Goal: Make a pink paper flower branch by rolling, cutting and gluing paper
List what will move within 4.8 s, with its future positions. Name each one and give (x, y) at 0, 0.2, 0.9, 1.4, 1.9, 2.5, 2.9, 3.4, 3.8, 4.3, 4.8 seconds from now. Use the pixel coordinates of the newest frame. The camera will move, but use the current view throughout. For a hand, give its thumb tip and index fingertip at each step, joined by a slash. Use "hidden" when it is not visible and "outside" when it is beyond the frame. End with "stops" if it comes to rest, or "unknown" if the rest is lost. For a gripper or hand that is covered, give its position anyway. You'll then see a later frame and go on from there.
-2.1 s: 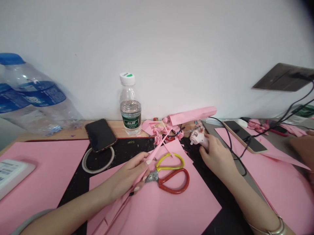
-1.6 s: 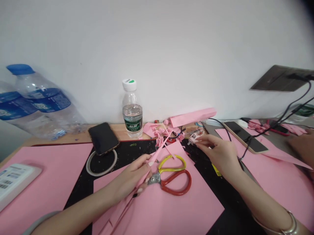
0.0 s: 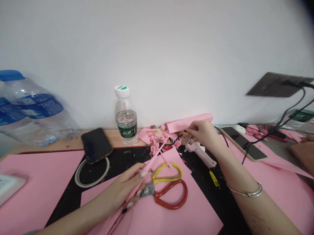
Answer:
pink paper flower: hidden hidden hidden hidden hidden hidden (153, 141) (163, 157) (158, 155) stops
left hand: (148, 171)/(150, 168) (149, 171)/(150, 168) (149, 171)/(150, 170) (150, 172)/(151, 167) (149, 172)/(151, 167) (149, 171)/(148, 174) (146, 169)/(144, 175) (149, 172)/(148, 175) (151, 173)/(149, 176) stops
right hand: (189, 130)/(189, 133) (187, 128)/(188, 135) (182, 141)/(178, 143) (181, 141)/(179, 141) (185, 140)/(180, 142) (175, 145)/(173, 145) (163, 145)/(161, 142) (166, 160)/(168, 159) (164, 162)/(167, 162) (163, 163)/(166, 162) (162, 165)/(166, 165)

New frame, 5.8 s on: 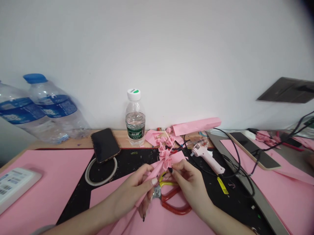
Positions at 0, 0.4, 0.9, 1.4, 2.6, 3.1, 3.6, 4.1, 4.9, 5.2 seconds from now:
left hand: (159, 177)/(159, 178) (160, 177)/(157, 180) (160, 178)/(157, 182) (160, 178)/(153, 184) stops

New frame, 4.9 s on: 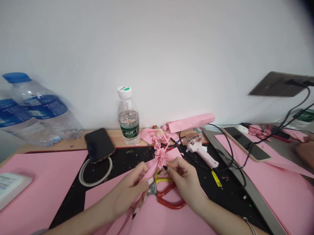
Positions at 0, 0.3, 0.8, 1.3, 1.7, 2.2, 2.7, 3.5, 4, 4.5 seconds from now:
pink hot glue gun: (200, 150) (200, 150) (200, 150) (200, 150) (200, 150) (200, 150) (200, 150) (200, 150) (200, 148) (207, 139)
left hand: (156, 176)/(148, 182) (156, 175)/(148, 182) (157, 176)/(147, 183) (156, 176)/(147, 182) (157, 176)/(147, 184) (156, 175)/(148, 183) (156, 176)/(148, 182) (156, 174)/(151, 179) (152, 173)/(153, 165) (151, 171)/(157, 172)
right hand: (166, 166)/(168, 171) (165, 166)/(168, 171) (166, 166)/(169, 171) (166, 166)/(169, 171) (166, 166)/(168, 171) (166, 166)/(169, 171) (165, 166)/(168, 171) (165, 167)/(168, 168) (200, 151)/(203, 144) (207, 145)/(203, 148)

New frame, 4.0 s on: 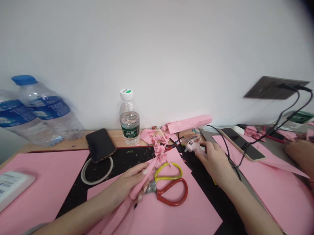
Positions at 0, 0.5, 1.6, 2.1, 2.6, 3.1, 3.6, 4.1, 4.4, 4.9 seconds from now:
pink rolled paper branch: (138, 187) (137, 188) (137, 184) (137, 184) (136, 183) (133, 181) (130, 179) (128, 178) (129, 178) (130, 181)
pink hot glue gun: (197, 148) (205, 139) (182, 173) (182, 173) (181, 173) (197, 160) (197, 146) (192, 148) stops
pink paper flower: (160, 153) (161, 154) (161, 144) (161, 144) (160, 144) (158, 143) stops
left hand: (152, 171)/(152, 164) (151, 168)/(156, 170) (149, 171)/(153, 174) (149, 171)/(154, 169) (149, 170)/(152, 175) (148, 165)/(149, 171) (145, 163)/(143, 170) (143, 160)/(141, 170) (144, 158)/(141, 169) (146, 162)/(142, 172)
right hand: (197, 150)/(201, 144) (204, 145)/(201, 148) (181, 179)/(179, 180) (181, 179)/(182, 183) (180, 179)/(184, 185) (192, 166)/(191, 159) (200, 154)/(202, 145) (185, 142)/(179, 142) (170, 132)/(167, 135) (177, 128)/(174, 130)

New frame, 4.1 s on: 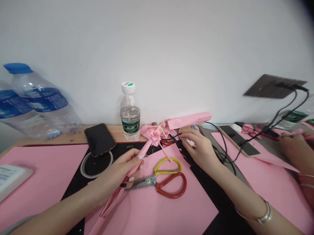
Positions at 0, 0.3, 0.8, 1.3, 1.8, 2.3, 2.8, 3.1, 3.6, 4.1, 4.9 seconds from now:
pink rolled paper branch: (130, 172) (130, 171) (131, 175) (138, 177) (140, 181) stops
pink paper flower: (155, 137) (155, 136) (157, 138) (160, 141) (164, 147) (166, 149) (167, 150) stops
pink paper flower: hidden (166, 128) (172, 128) (163, 153) (163, 156) (164, 160) stops
left hand: (144, 155)/(142, 164) (145, 153)/(142, 163) (147, 157)/(143, 166) (151, 162)/(152, 168) (151, 170)/(153, 158) (152, 175)/(154, 157) (153, 176)/(153, 160) (153, 176)/(153, 160) (154, 175)/(155, 163) (155, 177)/(157, 165) (155, 177)/(158, 167)
right hand: (185, 138)/(180, 138) (170, 129)/(167, 131) (177, 125)/(174, 126) (172, 160)/(168, 165) (171, 165)/(167, 169) (170, 168)/(167, 173) (170, 167)/(168, 172) stops

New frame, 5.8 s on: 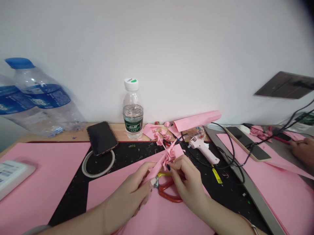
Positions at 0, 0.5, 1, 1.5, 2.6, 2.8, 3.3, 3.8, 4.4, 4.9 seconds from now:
pink rolled paper branch: (143, 184) (139, 177) (155, 175) (165, 179) (167, 175) (166, 176) (165, 179) (164, 178) (150, 176) (144, 177)
pink paper flower: (170, 152) (165, 139) (185, 124) (190, 130) (184, 128) (184, 130) (180, 132) (178, 134) (168, 135) (164, 137)
pink paper flower: (167, 160) (163, 147) (182, 132) (188, 137) (183, 135) (182, 136) (178, 139) (177, 140) (166, 141) (159, 143)
left hand: (157, 176)/(161, 170) (153, 162)/(157, 156) (176, 146)/(176, 154) (181, 149)/(179, 157) (180, 150)/(177, 159) (179, 151)/(177, 161) (177, 158)/(176, 174) (174, 160)/(176, 175) (162, 157)/(163, 170) (157, 163)/(154, 171)
right hand: (172, 168)/(171, 174) (174, 168)/(174, 172) outside/(133, 215) (150, 218)/(138, 214) (157, 201)/(144, 201) (157, 190)/(145, 193) (157, 187)/(143, 187) (155, 186)/(145, 179) (182, 175)/(179, 179) (200, 148)/(204, 141)

